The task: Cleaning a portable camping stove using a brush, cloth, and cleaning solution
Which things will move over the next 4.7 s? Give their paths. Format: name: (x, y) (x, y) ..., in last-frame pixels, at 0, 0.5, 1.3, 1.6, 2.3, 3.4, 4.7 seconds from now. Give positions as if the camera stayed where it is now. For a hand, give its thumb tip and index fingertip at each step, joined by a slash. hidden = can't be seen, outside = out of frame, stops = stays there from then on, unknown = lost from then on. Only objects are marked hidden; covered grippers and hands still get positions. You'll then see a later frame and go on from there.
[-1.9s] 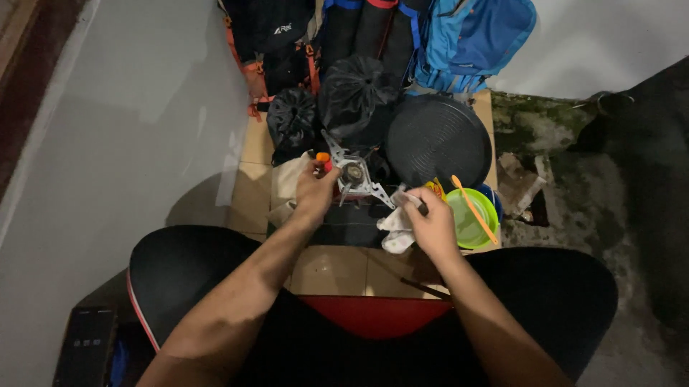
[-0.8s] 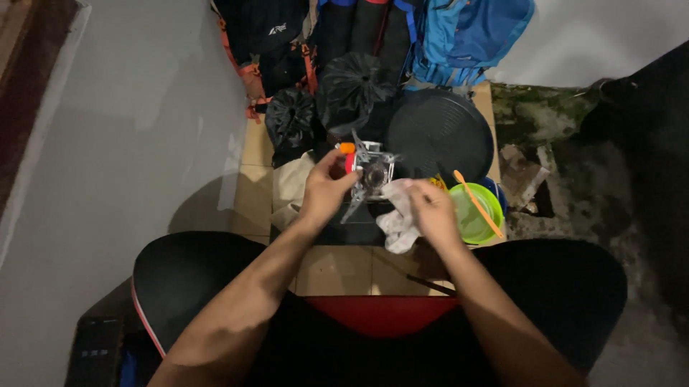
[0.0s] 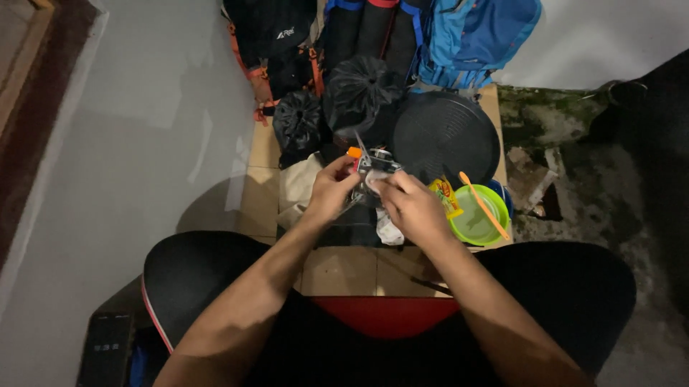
white stained cloth: (388, 219) (388, 219) (390, 221) (394, 221) (391, 223) (399, 228) (399, 228)
left hand: (363, 174)/(360, 158) (362, 175)/(359, 158) (365, 176)/(359, 159) (353, 169)/(350, 151) (361, 172)/(359, 154) (351, 166)/(338, 156) (374, 179)/(359, 157)
right hand: (380, 193)/(378, 191) (382, 192)/(383, 190) (380, 193)/(383, 193) (395, 186)/(393, 183) (381, 182)/(377, 178) (405, 180)/(412, 196) (374, 188)/(385, 166)

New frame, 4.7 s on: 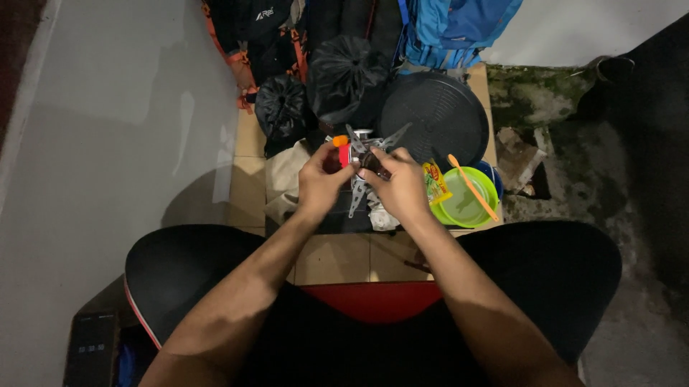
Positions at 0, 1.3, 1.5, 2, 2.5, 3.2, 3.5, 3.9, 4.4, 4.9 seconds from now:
red and silver camping stove: (363, 160) (364, 192) (363, 193) (349, 163) (347, 149) (342, 144) (345, 144) (351, 148) (353, 160) (348, 158)
white stained cloth: (382, 213) (382, 213) (382, 213) (383, 209) (371, 202) (359, 190) (376, 206) (375, 178) (381, 199) (375, 195)
left hand: (361, 165)/(344, 142) (354, 171)/(346, 184) (358, 169)/(344, 180) (330, 145)/(324, 155) (331, 150)/(321, 145) (327, 145)/(312, 140) (336, 147)/(316, 136) (343, 156)/(324, 136) (341, 160)/(327, 140) (337, 158)/(325, 139)
right hand: (361, 174)/(372, 150) (367, 187)/(370, 183) (373, 184)/(371, 183) (390, 219)/(397, 216) (386, 176)/(384, 185) (378, 182)/(379, 179) (379, 167)/(384, 149) (377, 158)/(383, 122) (379, 174)/(376, 138) (380, 176)/(375, 144)

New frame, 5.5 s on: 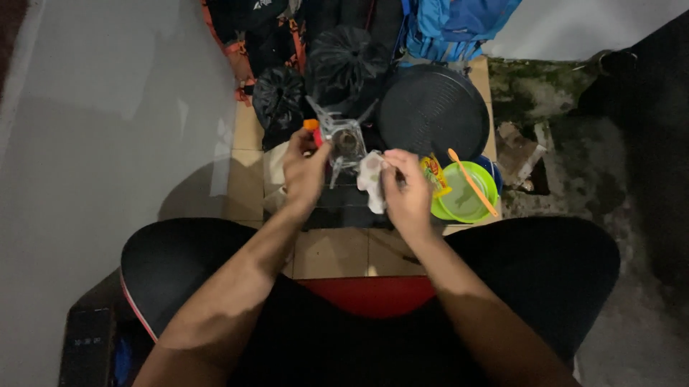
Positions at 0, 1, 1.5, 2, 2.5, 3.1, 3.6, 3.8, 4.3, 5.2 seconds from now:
red and silver camping stove: (343, 142) (345, 153) (335, 144) (352, 153) (374, 139) (401, 146) (381, 160) (371, 168) (342, 148) (310, 126)
white stained cloth: (372, 180) (345, 192) (368, 195) (368, 209) stops
beige cloth: (274, 174) (274, 174) (274, 174) (274, 174) (274, 174) (274, 174) (274, 174) (274, 174) (274, 174) (309, 180)
left hand: (328, 141)/(312, 130) (331, 154)/(324, 152) (314, 149)/(325, 153) (332, 151)/(334, 157) (354, 147)/(345, 147) (326, 154)/(344, 140) (343, 162)/(332, 116) (361, 184)/(328, 116) (339, 156)/(302, 93) (313, 132)/(260, 85)
right hand: (384, 164)/(383, 157) (350, 182)/(346, 172) (388, 176)/(382, 167) (356, 182)/(387, 146) (369, 162)/(399, 140) (412, 148)/(412, 148) (390, 166)/(396, 158) (379, 175)/(385, 161) (379, 151)/(374, 139) (333, 173)/(332, 160)

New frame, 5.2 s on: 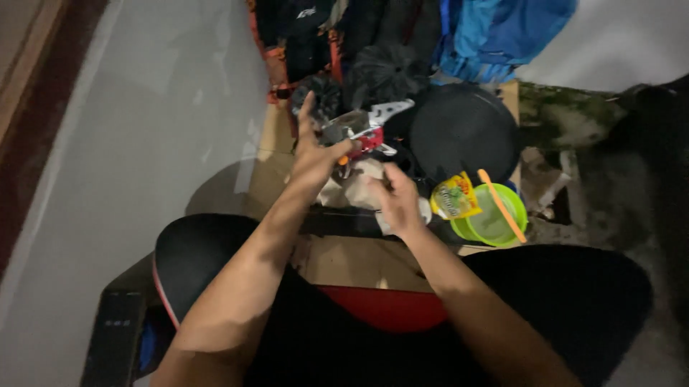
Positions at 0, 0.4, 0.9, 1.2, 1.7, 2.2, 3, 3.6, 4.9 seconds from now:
red and silver camping stove: (353, 132) (382, 141) (386, 138) (392, 146) (408, 167) (397, 163) (399, 172) (402, 156) (395, 172)
beige cloth: (361, 185) (439, 186) (451, 205) (490, 189) (488, 210) (485, 206) (483, 205) (457, 206) (459, 218)
left hand: (356, 138)/(309, 89) (393, 159)/(345, 107) (400, 162)/(354, 93) (400, 179)/(384, 126) (413, 196)/(408, 149) (403, 190)/(394, 142) (389, 188)/(384, 138) (401, 175)/(386, 146) (401, 185)/(395, 163)
right hand: (366, 180)/(367, 167) (397, 173)/(398, 171) (442, 179)/(439, 178) (498, 155)/(505, 147) (437, 174)/(432, 159) (432, 183)/(428, 174) (428, 177)/(428, 155) (420, 160)/(425, 162) (437, 165)/(431, 160)

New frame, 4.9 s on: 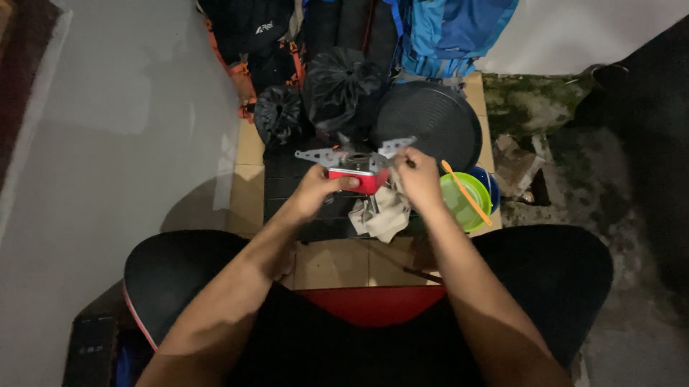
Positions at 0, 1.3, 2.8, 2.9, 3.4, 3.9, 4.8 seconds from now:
red and silver camping stove: (356, 172) (338, 160) (339, 157) (341, 159) (358, 156) (339, 159) (348, 166)
beige cloth: (388, 206) (375, 198) (382, 195) (384, 196) (379, 206) stops
left hand: (362, 183)/(356, 163) (356, 171)/(347, 157) (346, 166)/(346, 152) (345, 167)/(347, 158) (346, 149)/(345, 148) (356, 170)/(352, 166) (336, 167)/(350, 165)
right hand: (396, 161)/(390, 157) (371, 173)/(371, 150) (395, 163)/(399, 149) (394, 162)/(406, 138) (373, 178)/(382, 150) (369, 177)/(377, 152) (381, 178)/(379, 173)

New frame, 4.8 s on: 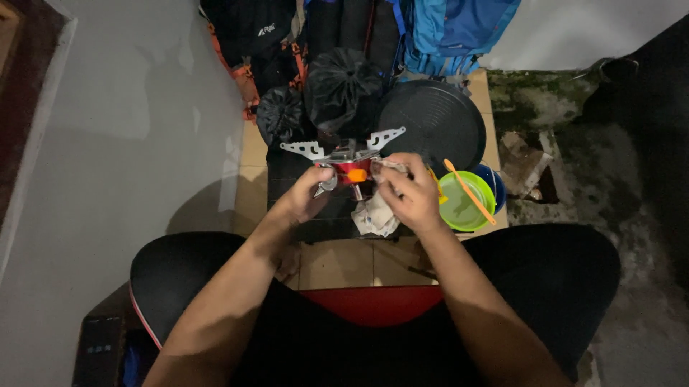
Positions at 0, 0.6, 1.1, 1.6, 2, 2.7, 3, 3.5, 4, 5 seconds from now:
red and silver camping stove: (349, 167) (369, 166) (351, 166) (322, 140) (268, 112) (315, 135) (322, 139) (338, 151) (383, 170) (394, 156)
white stained cloth: (362, 219) (362, 219) (362, 219) (362, 219) (362, 219) (362, 219) (362, 219) (381, 222) (382, 213) (382, 213)
beige cloth: (380, 204) (380, 211) (371, 208) (366, 199) (313, 179) (315, 205) stops
left hand: (337, 168)/(351, 165) (344, 170)/(349, 174) (355, 175)/(343, 161) (331, 156)/(300, 135) (283, 127)/(246, 117) (328, 152)/(289, 126) (336, 156)/(300, 131) (357, 171)/(326, 139) (389, 200)/(370, 143) (340, 167)/(339, 163)
right hand: (383, 177)/(381, 173) (384, 172)/(382, 157) (365, 179)/(375, 162) (375, 169)/(379, 154) (338, 157)/(340, 139) (355, 191)/(351, 187) (348, 198)/(349, 195) (383, 213)/(383, 206) (416, 191)/(414, 150) (411, 156)/(414, 152)

